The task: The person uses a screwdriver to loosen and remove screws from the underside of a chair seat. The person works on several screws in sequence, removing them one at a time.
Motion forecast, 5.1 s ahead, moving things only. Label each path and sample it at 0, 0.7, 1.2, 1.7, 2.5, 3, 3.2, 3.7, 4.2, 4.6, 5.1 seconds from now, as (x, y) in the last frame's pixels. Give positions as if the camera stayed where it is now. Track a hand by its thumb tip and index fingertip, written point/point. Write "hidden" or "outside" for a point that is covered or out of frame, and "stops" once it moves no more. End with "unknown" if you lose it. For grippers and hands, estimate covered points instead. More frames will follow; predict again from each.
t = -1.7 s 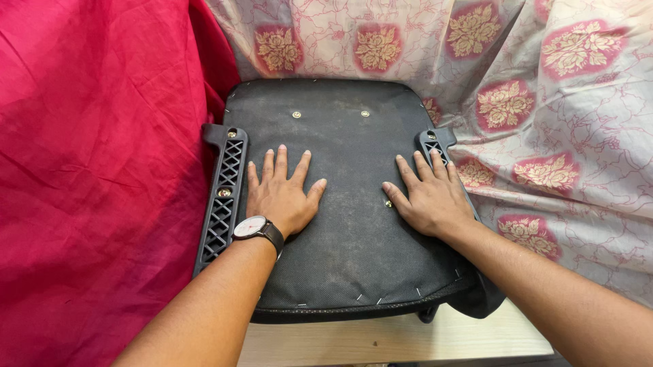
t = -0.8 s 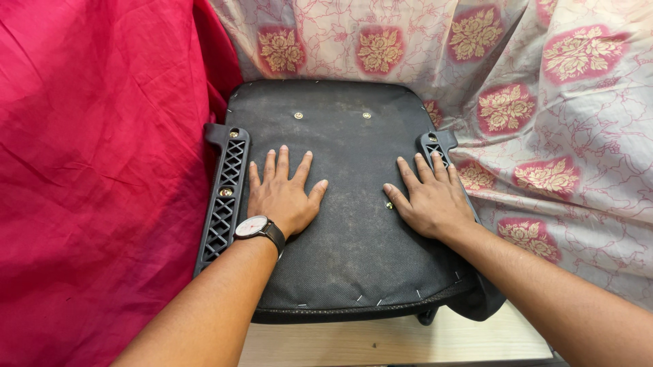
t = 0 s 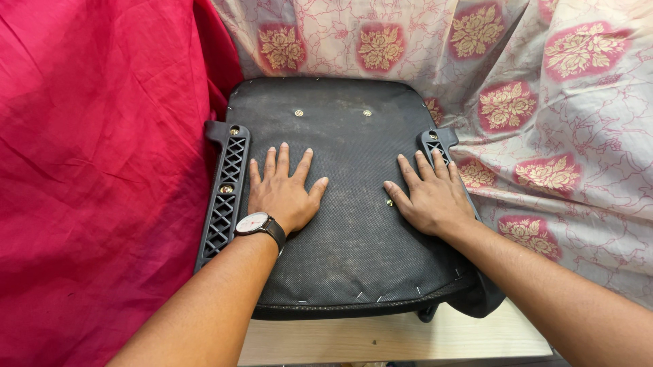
black-handled screwdriver: (426, 314) (426, 314) (426, 314) (426, 314) (426, 314) (447, 321) (465, 308) (526, 180) (472, 180) (455, 175) (445, 176)
left hand: (324, 180)/(307, 149) (323, 181)/(306, 148) (324, 181)/(307, 150) (344, 199)/(324, 163) (385, 224)/(366, 185) (381, 225)/(362, 185) (387, 223)/(370, 181) (391, 218)/(387, 200) stops
right hand: (388, 186)/(403, 153) (388, 186)/(404, 154) (387, 186)/(403, 154) (483, 169)/(477, 168) (470, 268)/(484, 261) (419, 299)/(426, 297) (443, 277)/(447, 266) (518, 167)/(535, 158) (479, 137)/(488, 128) (452, 141)/(460, 126) (448, 141)/(455, 108)

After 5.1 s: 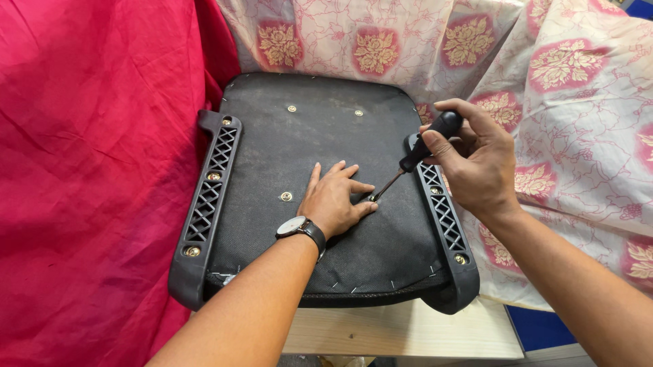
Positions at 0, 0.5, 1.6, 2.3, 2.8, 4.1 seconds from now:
black-handled screwdriver: (415, 157) (406, 157) (411, 152) (411, 152) (404, 152) (400, 148)
right hand: (429, 135)/(436, 105) (424, 125)/(417, 108) (425, 121)/(420, 104) (424, 127)/(420, 103) (424, 122)/(424, 90) (405, 125)/(407, 105)

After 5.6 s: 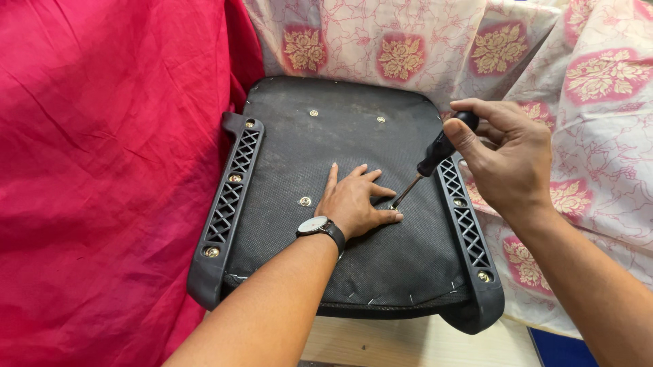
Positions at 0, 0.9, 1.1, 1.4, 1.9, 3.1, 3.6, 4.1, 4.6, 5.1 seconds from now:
right hand: (451, 125)/(455, 108) (448, 128)/(443, 104) (443, 129)/(440, 107) (442, 126)/(445, 101) (447, 125)/(446, 104) (437, 123)/(431, 103) (442, 120)/(441, 100) (439, 122)/(437, 99) (442, 119)/(435, 101) (446, 133)/(442, 113)

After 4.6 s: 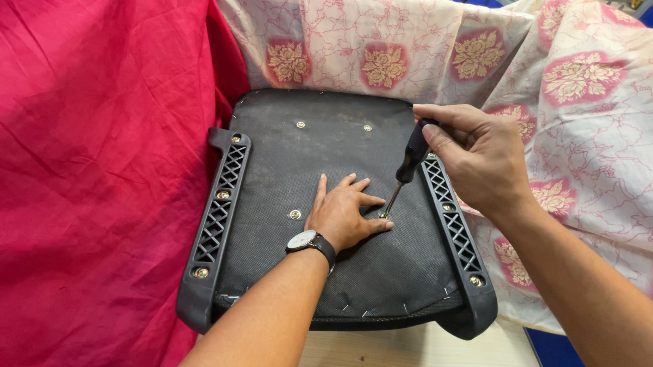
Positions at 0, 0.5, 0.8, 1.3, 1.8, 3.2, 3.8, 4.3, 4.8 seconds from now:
black-handled screwdriver: (407, 169) (413, 173) (414, 176) (411, 175) (414, 172) (409, 182) (417, 175) (423, 170) (420, 169)
right hand: (423, 130)/(415, 113) (428, 144)/(423, 124) (417, 144)/(417, 129) (416, 142)/(422, 120) (430, 133)/(432, 118) (412, 159)/(422, 131) (426, 143)/(431, 125) (445, 135)/(439, 116) (437, 135)/(437, 110)

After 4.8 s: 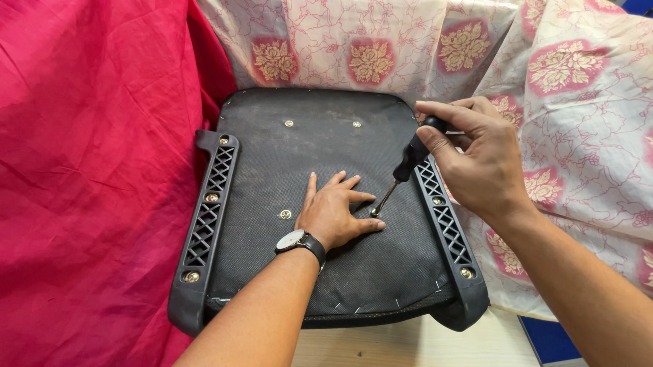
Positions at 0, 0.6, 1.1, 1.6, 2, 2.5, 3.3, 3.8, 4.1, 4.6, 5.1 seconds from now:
right hand: (421, 131)/(421, 106) (407, 130)/(405, 110) (409, 131)/(410, 109) (404, 133)/(408, 112) (410, 128)/(407, 107) (411, 129)/(406, 103) (407, 133)/(404, 115) (413, 125)/(414, 108) (423, 118)/(417, 96) (418, 124)/(417, 106) (419, 123)/(412, 101)

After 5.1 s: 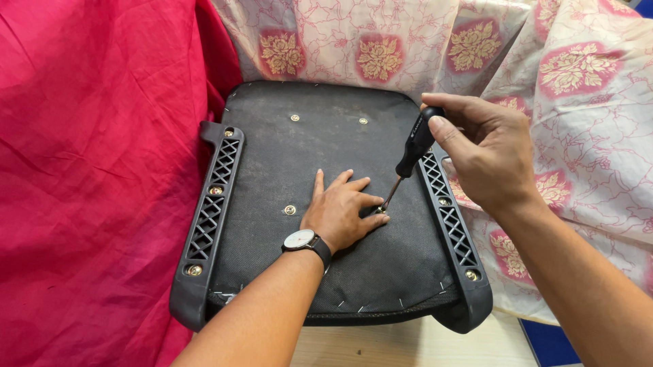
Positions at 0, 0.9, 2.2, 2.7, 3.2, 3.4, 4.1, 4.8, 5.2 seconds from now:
black-handled screwdriver: (408, 161) (418, 163) (395, 187) (401, 189) stops
left hand: (386, 223)/(380, 204) (381, 218)/(381, 208) (381, 220)/(379, 206) (360, 214)/(374, 200) stops
right hand: (434, 122)/(428, 100) (435, 126)/(434, 109) (399, 199)/(403, 194) (382, 218)/(390, 210) (379, 218)/(382, 208) stops

